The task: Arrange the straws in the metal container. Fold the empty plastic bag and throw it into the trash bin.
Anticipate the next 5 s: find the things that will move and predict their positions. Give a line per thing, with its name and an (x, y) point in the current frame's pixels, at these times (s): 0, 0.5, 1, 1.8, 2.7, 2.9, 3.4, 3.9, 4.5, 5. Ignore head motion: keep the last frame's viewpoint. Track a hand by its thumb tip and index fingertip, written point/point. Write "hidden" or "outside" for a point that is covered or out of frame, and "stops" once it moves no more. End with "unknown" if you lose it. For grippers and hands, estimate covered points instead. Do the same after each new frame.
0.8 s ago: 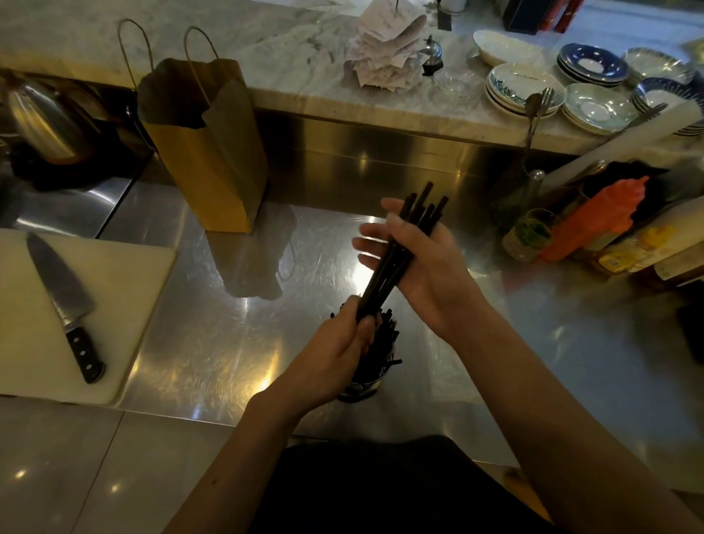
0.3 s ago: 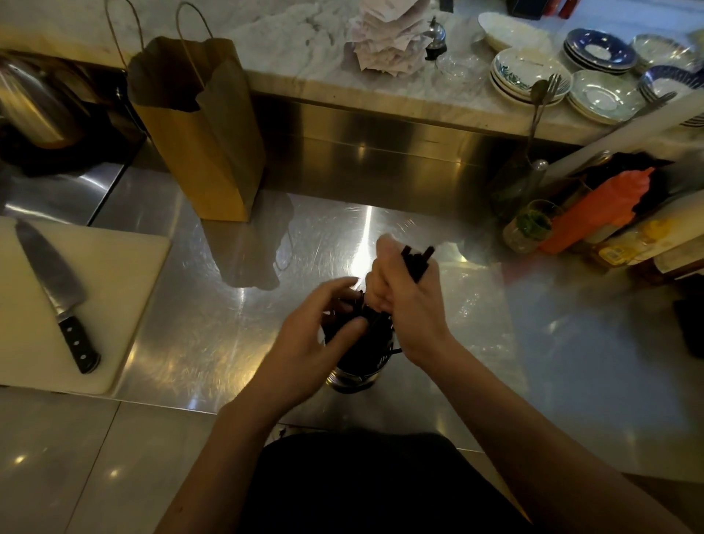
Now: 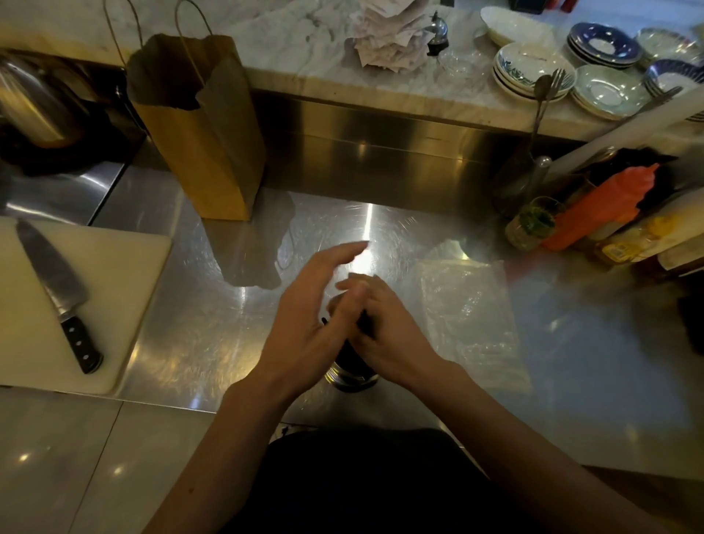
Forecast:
clear plastic bag: (473, 324) (473, 324) (473, 324) (473, 324) (473, 330) (483, 334) (535, 301) (523, 341) (519, 333) (483, 325)
left hand: (359, 279)/(368, 242) (374, 307)/(373, 275) (390, 313)/(382, 274) (452, 312)/(440, 264) (443, 321)/(412, 316) (446, 316)/(441, 318) (490, 296)/(487, 282) (438, 300)/(464, 307) (502, 315)/(493, 312) (469, 307)/(455, 309)
right hand: (336, 310)/(329, 303) (352, 339)/(367, 273) (360, 349)/(387, 270) (462, 316)/(490, 271) (513, 322)/(514, 317) (522, 312)/(520, 317) (596, 298)/(571, 283) (571, 306)/(588, 310) (580, 237)/(556, 226) (506, 321)/(497, 301)

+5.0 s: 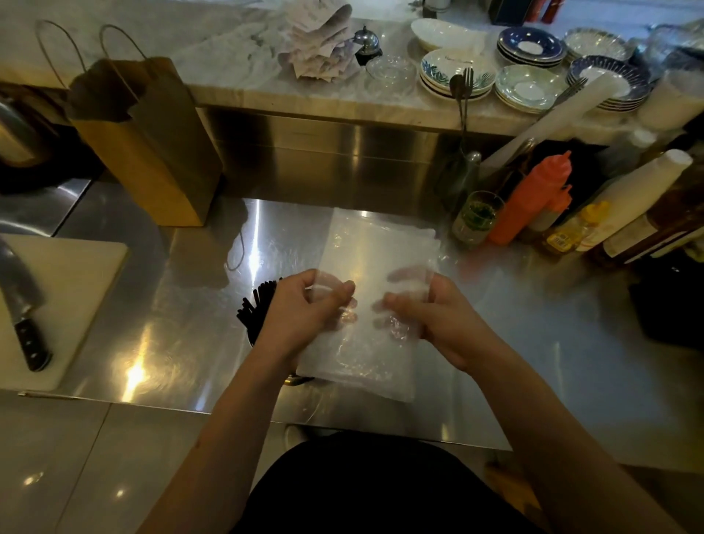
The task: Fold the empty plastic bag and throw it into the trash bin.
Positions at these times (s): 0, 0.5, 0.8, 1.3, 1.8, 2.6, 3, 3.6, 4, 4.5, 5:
clear plastic bag: (372, 303) (374, 295) (381, 331) (355, 299) (346, 295) (326, 296) (265, 315) (178, 495) outside outside outside
left hand: (352, 285)/(347, 289) (334, 296)/(351, 283) (333, 302)/(345, 307) (336, 295)/(333, 277) (328, 271)/(320, 270) (309, 266)/(300, 272) (251, 286)/(245, 297) (90, 533)/(121, 502) outside outside outside
right hand: (390, 297)/(388, 280) (411, 298)/(403, 275) (432, 302)/(418, 305) (418, 256)/(401, 244) (382, 293)/(371, 262) (347, 254)/(351, 261) (276, 270)/(285, 269) (180, 425)/(173, 431) outside outside outside

